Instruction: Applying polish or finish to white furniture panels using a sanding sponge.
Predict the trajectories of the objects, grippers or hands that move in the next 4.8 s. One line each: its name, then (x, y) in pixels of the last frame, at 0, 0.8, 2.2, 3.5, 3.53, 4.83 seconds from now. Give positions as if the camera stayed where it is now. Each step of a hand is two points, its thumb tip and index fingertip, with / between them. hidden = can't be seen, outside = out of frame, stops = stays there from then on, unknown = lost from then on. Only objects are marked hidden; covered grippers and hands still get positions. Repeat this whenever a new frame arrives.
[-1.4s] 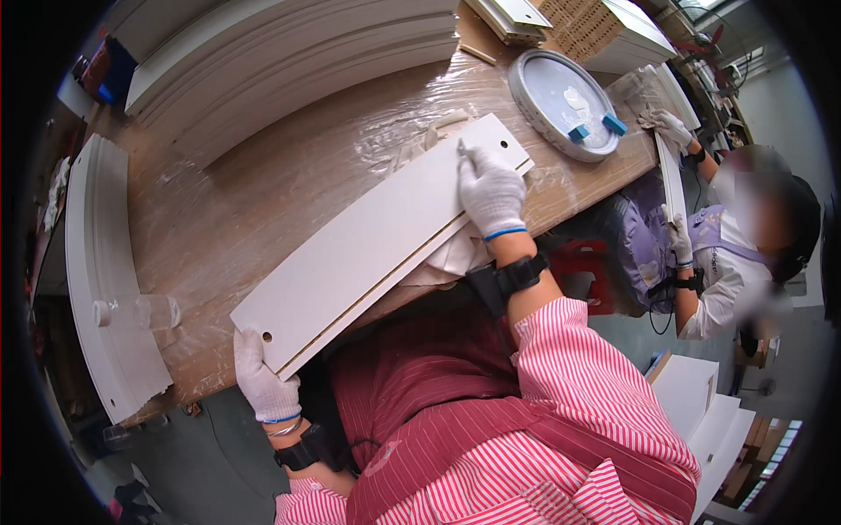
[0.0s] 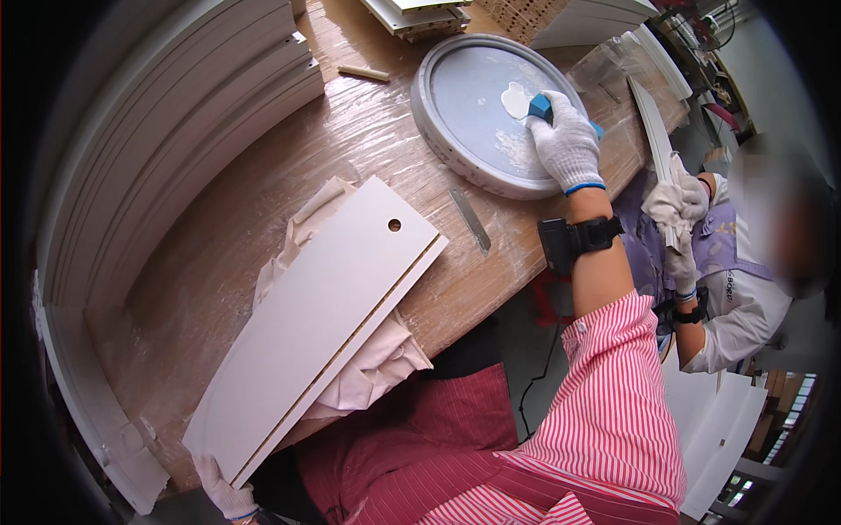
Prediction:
white grooved furniture panel: (315, 322) (323, 332) (322, 312) (265, 393) (258, 396) (206, 450)
blue sanding sponge: (540, 109) (392, 150) (490, 233) (292, 447) (287, 453) (219, 488)
left hand: (202, 454)/(197, 436) (204, 460)/(199, 438) (200, 449)/(198, 434) (183, 458)/(198, 421) (182, 459)/(198, 421) (182, 449)/(187, 411)
right hand: (535, 118)/(546, 95) (391, 169)/(391, 128) (476, 240)/(503, 209) (315, 437)/(280, 442) (310, 443)/(274, 447) (240, 481)/(206, 482)

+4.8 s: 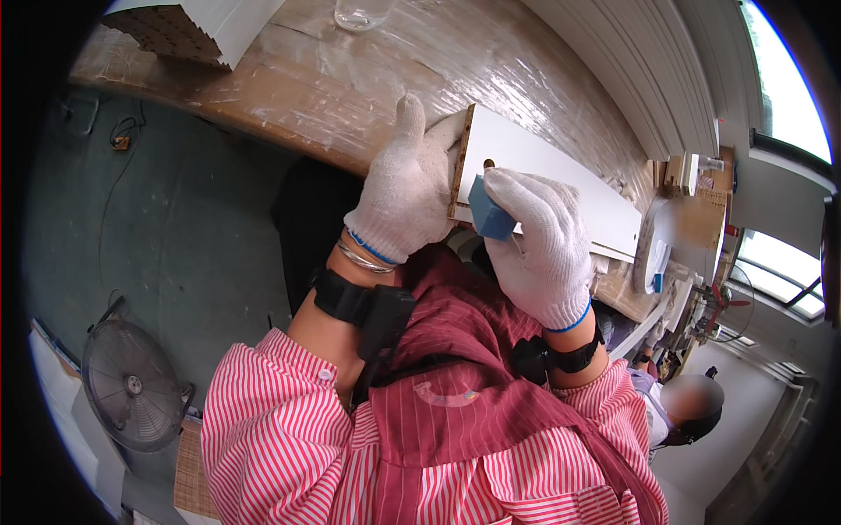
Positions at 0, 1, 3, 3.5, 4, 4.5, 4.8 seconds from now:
white grooved furniture panel: (572, 190) (543, 208) (623, 222) (622, 220) (622, 217) (619, 210) (618, 209)
blue sanding sponge: (490, 210) (665, 269) (593, 305) (599, 304) (593, 304) (591, 285) (581, 287)
left hand: (399, 96)/(491, 114) (387, 100)/(434, 113) (437, 118)/(559, 131) (446, 117)/(555, 130) (447, 112)/(560, 126) stops
right hand: (493, 231)/(486, 185) (659, 264)/(664, 264) (552, 296)/(593, 258) (565, 302)/(597, 266) (563, 312)/(581, 274) (564, 297)/(578, 260) (556, 293)/(574, 253)

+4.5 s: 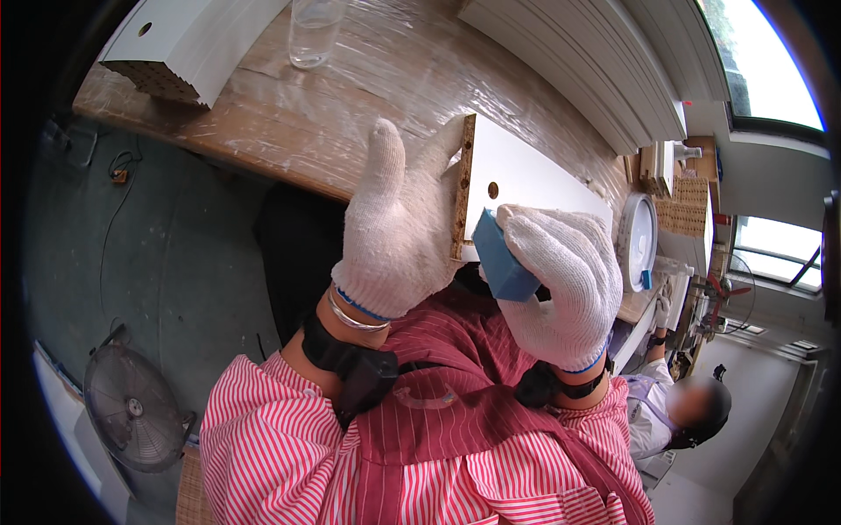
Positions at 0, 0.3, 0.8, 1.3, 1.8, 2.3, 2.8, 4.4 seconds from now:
white grooved furniture panel: (549, 190) (546, 189) (552, 192) (527, 215) (520, 216) (490, 206) (558, 219) (686, 265)
blue sanding sponge: (503, 256) (494, 260) (516, 157) (506, 96) (592, 253) (631, 271) (639, 275) (639, 275)
left hand: (363, 123)/(480, 124) (361, 124)/(483, 123) (350, 125)/(481, 118) (355, 126)/(463, 121) (352, 123)/(383, 133) (368, 146)/(359, 119) (426, 139)/(433, 110) (570, 216)/(571, 186)
right hand: (505, 284)/(495, 237) (497, 281)/(491, 232) (503, 182)/(522, 123) (500, 117)/(514, 65) (585, 256)/(600, 244) (625, 268)/(639, 267) (576, 255)/(593, 236) (702, 280)/(705, 257)

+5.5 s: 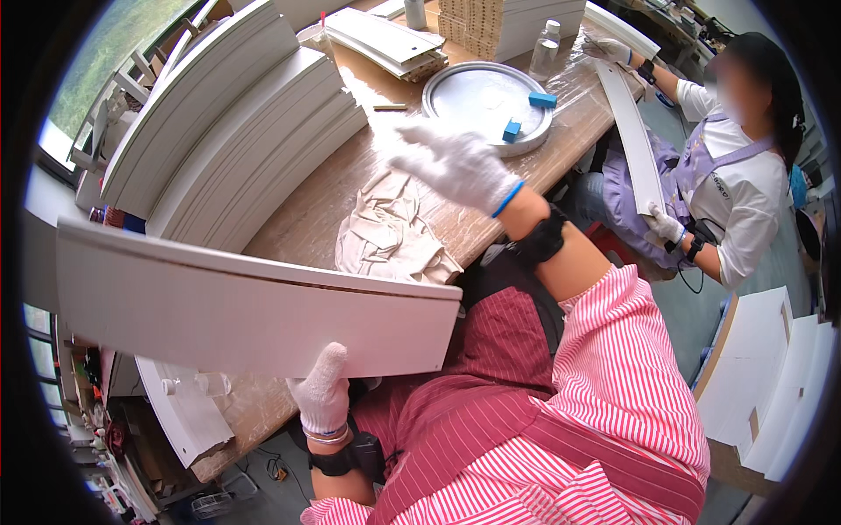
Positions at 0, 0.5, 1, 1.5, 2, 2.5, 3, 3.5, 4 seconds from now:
white grooved furniture panel: (269, 312) (304, 313) (350, 284) (354, 275) (353, 279) (353, 283) (343, 283) (297, 315) (244, 323)
blue sanding sponge: (511, 131) (514, 119) (462, 173) (434, 181) (432, 186) (432, 180) (487, 206) (498, 192) (469, 191)
left hand: (339, 345)/(334, 331) (323, 314)/(325, 304) (332, 295)/(346, 287) (337, 291)/(355, 277) unknown
right hand: (391, 163)/(396, 127) (499, 130)/(512, 104) (458, 185)/(459, 152) (432, 198)/(426, 161) (435, 199)/(421, 167) (432, 197)/(421, 165) (487, 199)/(474, 184) (516, 184)/(498, 177) (478, 188)/(471, 166)

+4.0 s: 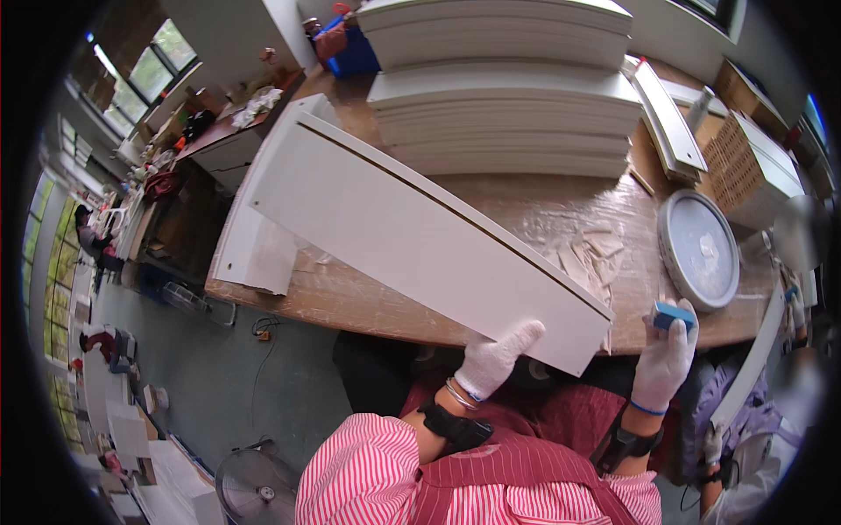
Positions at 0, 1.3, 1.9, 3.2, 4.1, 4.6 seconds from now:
white grooved furniture panel: (427, 243) (424, 271) (408, 251) (399, 266) (405, 115) (283, 158)
blue sanding sponge: (673, 318) (592, 321) (654, 305) (697, 282) stops
left hand: (539, 329)/(534, 315) (533, 346)/(532, 337) (547, 342)/(545, 325) (456, 303)/(452, 283) (472, 282)/(385, 216) (252, 261)/(261, 253)
right hand: (681, 323)/(684, 301) (587, 332)/(609, 310) (666, 315)/(647, 296) (680, 284)/(708, 266) (510, 331)/(513, 295) (392, 320)/(393, 279)

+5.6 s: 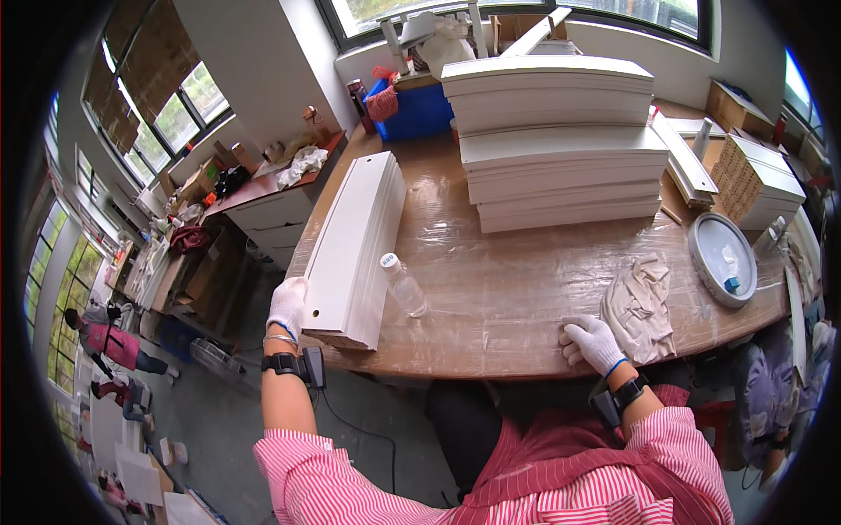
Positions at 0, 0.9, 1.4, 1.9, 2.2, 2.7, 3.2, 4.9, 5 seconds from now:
thin metal blade: (719, 293) (719, 293) (719, 293) (719, 293) (719, 293) (711, 308) (704, 319) (677, 259) (673, 257)
white grooved furniture panel: (562, 142) (562, 142) (562, 142) (562, 142) (562, 142) (562, 142) (572, 160) (599, 326) (599, 326)
left hand: (304, 279)/(309, 282) (358, 299)/(318, 269) (356, 302)/(319, 271) (354, 293)/(320, 261) (456, 213)/(434, 166) (474, 180)/(465, 159) (494, 181)/(494, 187) (506, 337)/(496, 324) (507, 337)/(497, 324)
right hand: (570, 328)/(564, 326) (571, 326)/(564, 322) (569, 328)/(563, 325) (566, 331)/(559, 328) (571, 335)/(564, 327) (696, 306)/(701, 304) (702, 337)/(706, 337) (678, 273)/(678, 267) (674, 275)/(673, 268)

